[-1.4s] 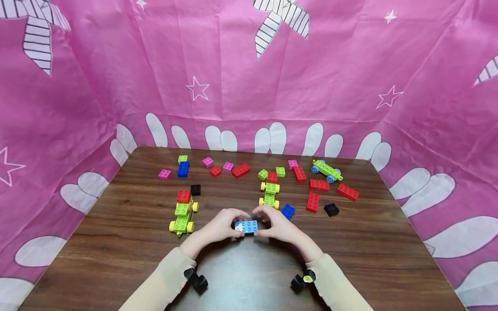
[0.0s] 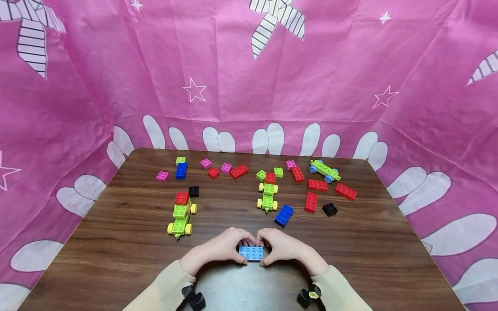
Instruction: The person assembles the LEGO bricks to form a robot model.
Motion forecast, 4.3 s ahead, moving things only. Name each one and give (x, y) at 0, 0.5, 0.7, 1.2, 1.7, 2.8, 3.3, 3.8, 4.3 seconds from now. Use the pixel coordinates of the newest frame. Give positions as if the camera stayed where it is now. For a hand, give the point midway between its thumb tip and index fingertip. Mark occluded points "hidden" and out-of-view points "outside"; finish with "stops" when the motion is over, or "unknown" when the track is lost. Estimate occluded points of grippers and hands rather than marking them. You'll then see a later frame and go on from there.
right hand: (265, 260) (266, 262) (267, 262) (266, 262) (273, 247) (316, 205) (315, 206) (312, 206) (307, 205)

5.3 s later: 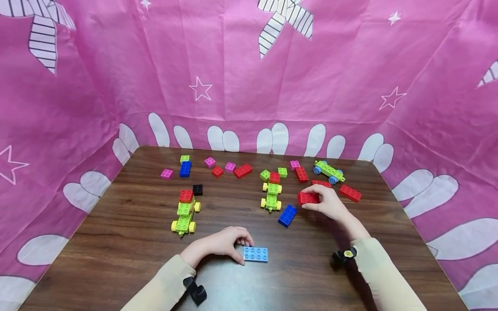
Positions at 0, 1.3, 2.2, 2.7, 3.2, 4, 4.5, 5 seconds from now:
red 2x4 brick: (309, 198) (267, 249) stops
right hand: (308, 200) (267, 256) stops

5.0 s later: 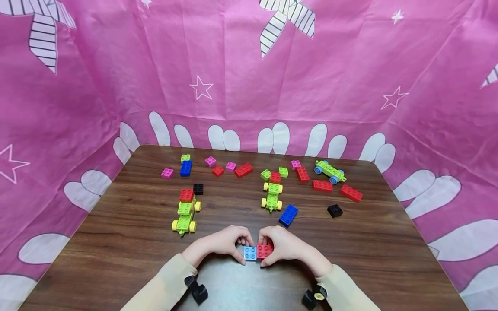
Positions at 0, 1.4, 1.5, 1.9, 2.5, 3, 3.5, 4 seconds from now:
left hand: (254, 258) (254, 259) (254, 259) (252, 258) (251, 205) (256, 170) (256, 167) (251, 170)

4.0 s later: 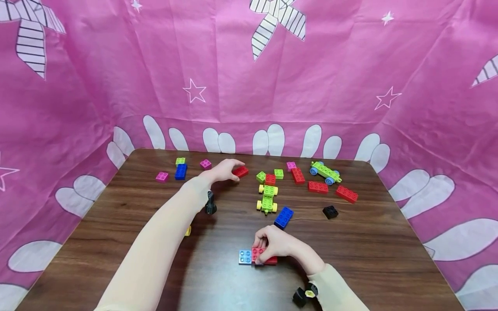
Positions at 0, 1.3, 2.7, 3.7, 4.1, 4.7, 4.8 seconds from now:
red 2x4 brick: (240, 172) (240, 175) (246, 177) (243, 213) (239, 234) (236, 251) (236, 252)
left hand: (246, 172) (245, 177) (253, 177) (254, 215) (249, 238) (245, 256) (245, 257)

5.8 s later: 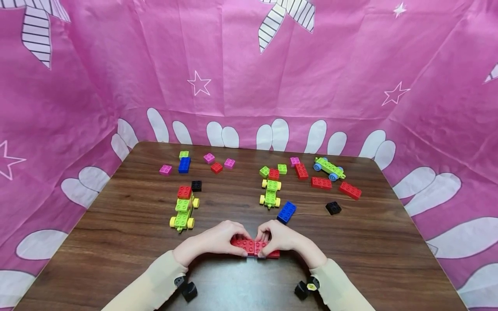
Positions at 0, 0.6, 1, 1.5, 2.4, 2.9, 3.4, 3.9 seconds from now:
left hand: (254, 251) (254, 253) (254, 253) (254, 254) (254, 254) (254, 254) (253, 254) (241, 254)

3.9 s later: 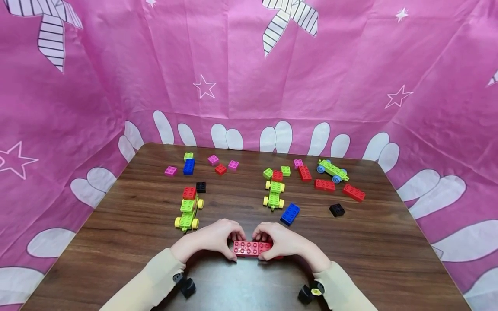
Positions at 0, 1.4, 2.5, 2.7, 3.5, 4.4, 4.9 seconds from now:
red 2x4 brick: (246, 249) (247, 233) (249, 217) (249, 217) (249, 216) (247, 210) (248, 200)
green yellow-wheeled brick car with red top: (188, 210) (188, 210) (188, 210) (188, 210) (188, 210) (196, 212) (217, 215)
left hand: (245, 254) (242, 236) (198, 188) (196, 189) (194, 193) (203, 196) (225, 199)
right hand: (261, 252) (247, 239) (248, 221) (248, 220) (248, 218) (246, 212) (248, 202)

